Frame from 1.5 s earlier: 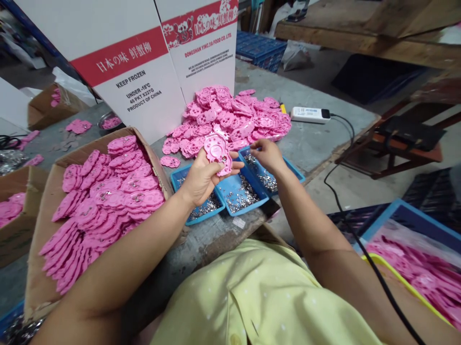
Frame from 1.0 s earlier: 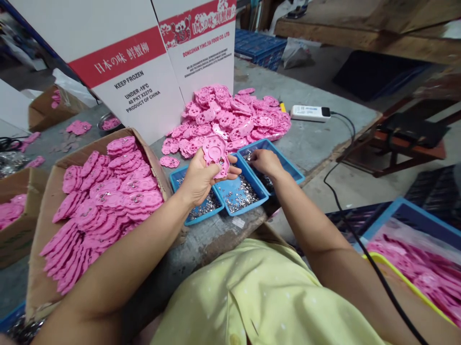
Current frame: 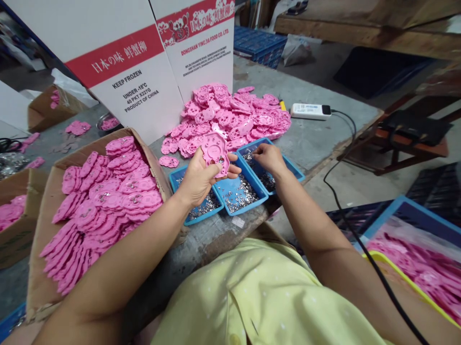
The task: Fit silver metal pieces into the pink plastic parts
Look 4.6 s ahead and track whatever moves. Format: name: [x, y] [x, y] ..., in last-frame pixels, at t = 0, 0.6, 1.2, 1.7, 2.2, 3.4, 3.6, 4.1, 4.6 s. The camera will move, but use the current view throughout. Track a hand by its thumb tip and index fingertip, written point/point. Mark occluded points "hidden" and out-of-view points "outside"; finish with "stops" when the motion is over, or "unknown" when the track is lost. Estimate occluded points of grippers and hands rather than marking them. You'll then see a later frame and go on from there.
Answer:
left hand: [229, 166]/[219, 151] [229, 167]/[218, 151] [231, 166]/[215, 155] [232, 164]/[211, 151] [225, 158]/[214, 130] [224, 163]/[212, 130] [224, 164]/[212, 130] [224, 162]/[212, 132] [218, 162]/[206, 133]
right hand: [254, 156]/[252, 157] [253, 147]/[258, 148] [224, 167]/[227, 168] [221, 164]/[228, 166] [225, 153]/[231, 161] [246, 139]/[247, 138] [251, 163]/[250, 161] [252, 155]/[253, 155] [248, 158]/[246, 158]

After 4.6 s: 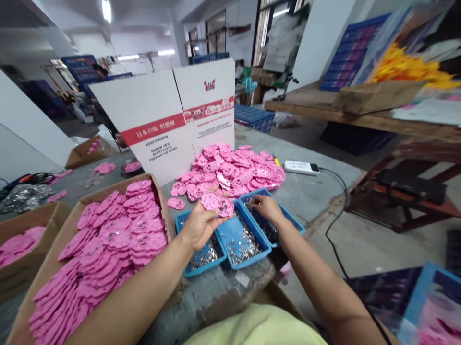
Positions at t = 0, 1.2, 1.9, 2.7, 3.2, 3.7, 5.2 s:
right hand: [253, 206]/[251, 206] [250, 198]/[250, 200] stops

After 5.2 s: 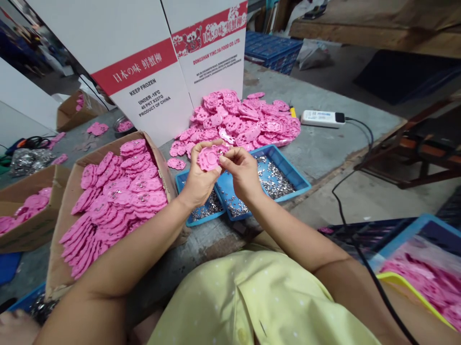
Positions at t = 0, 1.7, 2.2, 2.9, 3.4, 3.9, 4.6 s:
pink plastic part: [212, 158] [104, 144] hidden hidden hidden hidden hidden
left hand: [229, 168]/[209, 147] [104, 152]/[96, 139] [87, 200]/[85, 198] [89, 204]/[93, 198] [87, 211]/[81, 190] [85, 213]/[90, 198] [91, 201]/[92, 186]
right hand: [216, 156]/[226, 160] [227, 217]/[236, 213] stops

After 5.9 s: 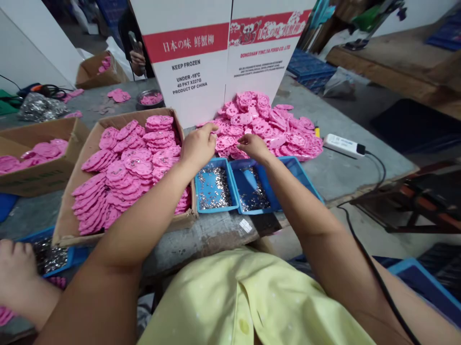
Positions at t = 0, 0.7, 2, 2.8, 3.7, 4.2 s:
pink plastic part: hidden [210, 141] [215, 144] [217, 151] [228, 154] [227, 151]
light blue tray of metal pieces: [215, 186] [215, 186] [228, 185] [231, 187] stops
left hand: [210, 137]/[217, 129] [216, 145]/[210, 129] [222, 150]/[222, 142] [225, 156]/[223, 149] [236, 166]/[233, 158] [235, 164]/[232, 155]

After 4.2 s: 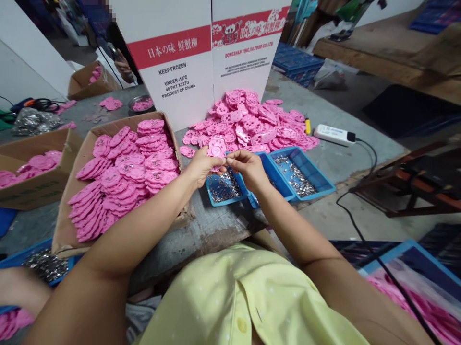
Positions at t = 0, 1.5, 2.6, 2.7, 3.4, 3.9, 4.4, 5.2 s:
pink plastic part: [217, 150] [219, 151] [227, 146] [228, 144] [224, 150] [226, 151] stops
left hand: [226, 162]/[222, 153] [230, 165]/[223, 154] [232, 149]/[233, 141] [236, 152]/[235, 135] [240, 171]/[232, 139] [241, 173]/[234, 141] [241, 172]/[234, 140] [244, 175]/[236, 142]
right hand: [224, 159]/[229, 160] [223, 166]/[233, 164] [239, 148]/[245, 155] [240, 146]/[245, 154] [232, 152]/[238, 160] [232, 154]/[239, 163] [233, 154]/[238, 162] [234, 157]/[240, 162]

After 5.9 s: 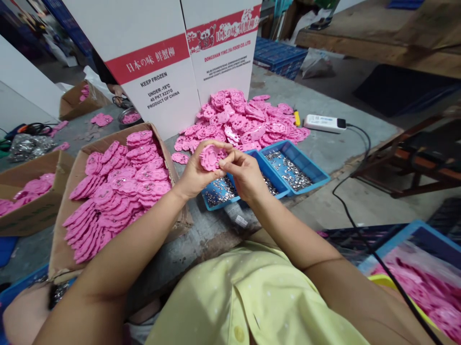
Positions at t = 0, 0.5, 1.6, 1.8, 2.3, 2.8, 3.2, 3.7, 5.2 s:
pink plastic part: [212, 158] [207, 151] [210, 154] [208, 153] [208, 156] [207, 158] [207, 158] [206, 159] [201, 151]
blue tray of metal strips: [294, 168] [294, 168] [294, 168] [294, 168] [294, 168] [294, 168] [290, 170] [277, 173] [274, 175]
blue tray of small metal pieces: [267, 179] [267, 179] [267, 179] [258, 178] [243, 185] [241, 185] [238, 189] stops
left hand: [230, 177]/[223, 149] [225, 167]/[219, 136] [221, 162]/[218, 140] [215, 163]/[215, 139] [214, 162]/[214, 142] [210, 162]/[211, 150] [210, 162]/[210, 153] [209, 162]/[209, 151] [216, 161]/[203, 145]
right hand: [216, 162]/[227, 168] [220, 156]/[226, 165] [236, 164]/[237, 164] [234, 183]/[236, 179] [227, 188]/[221, 180] [240, 193]/[238, 195] [272, 161]/[271, 160] [259, 167]/[264, 167] [216, 157]/[220, 159]

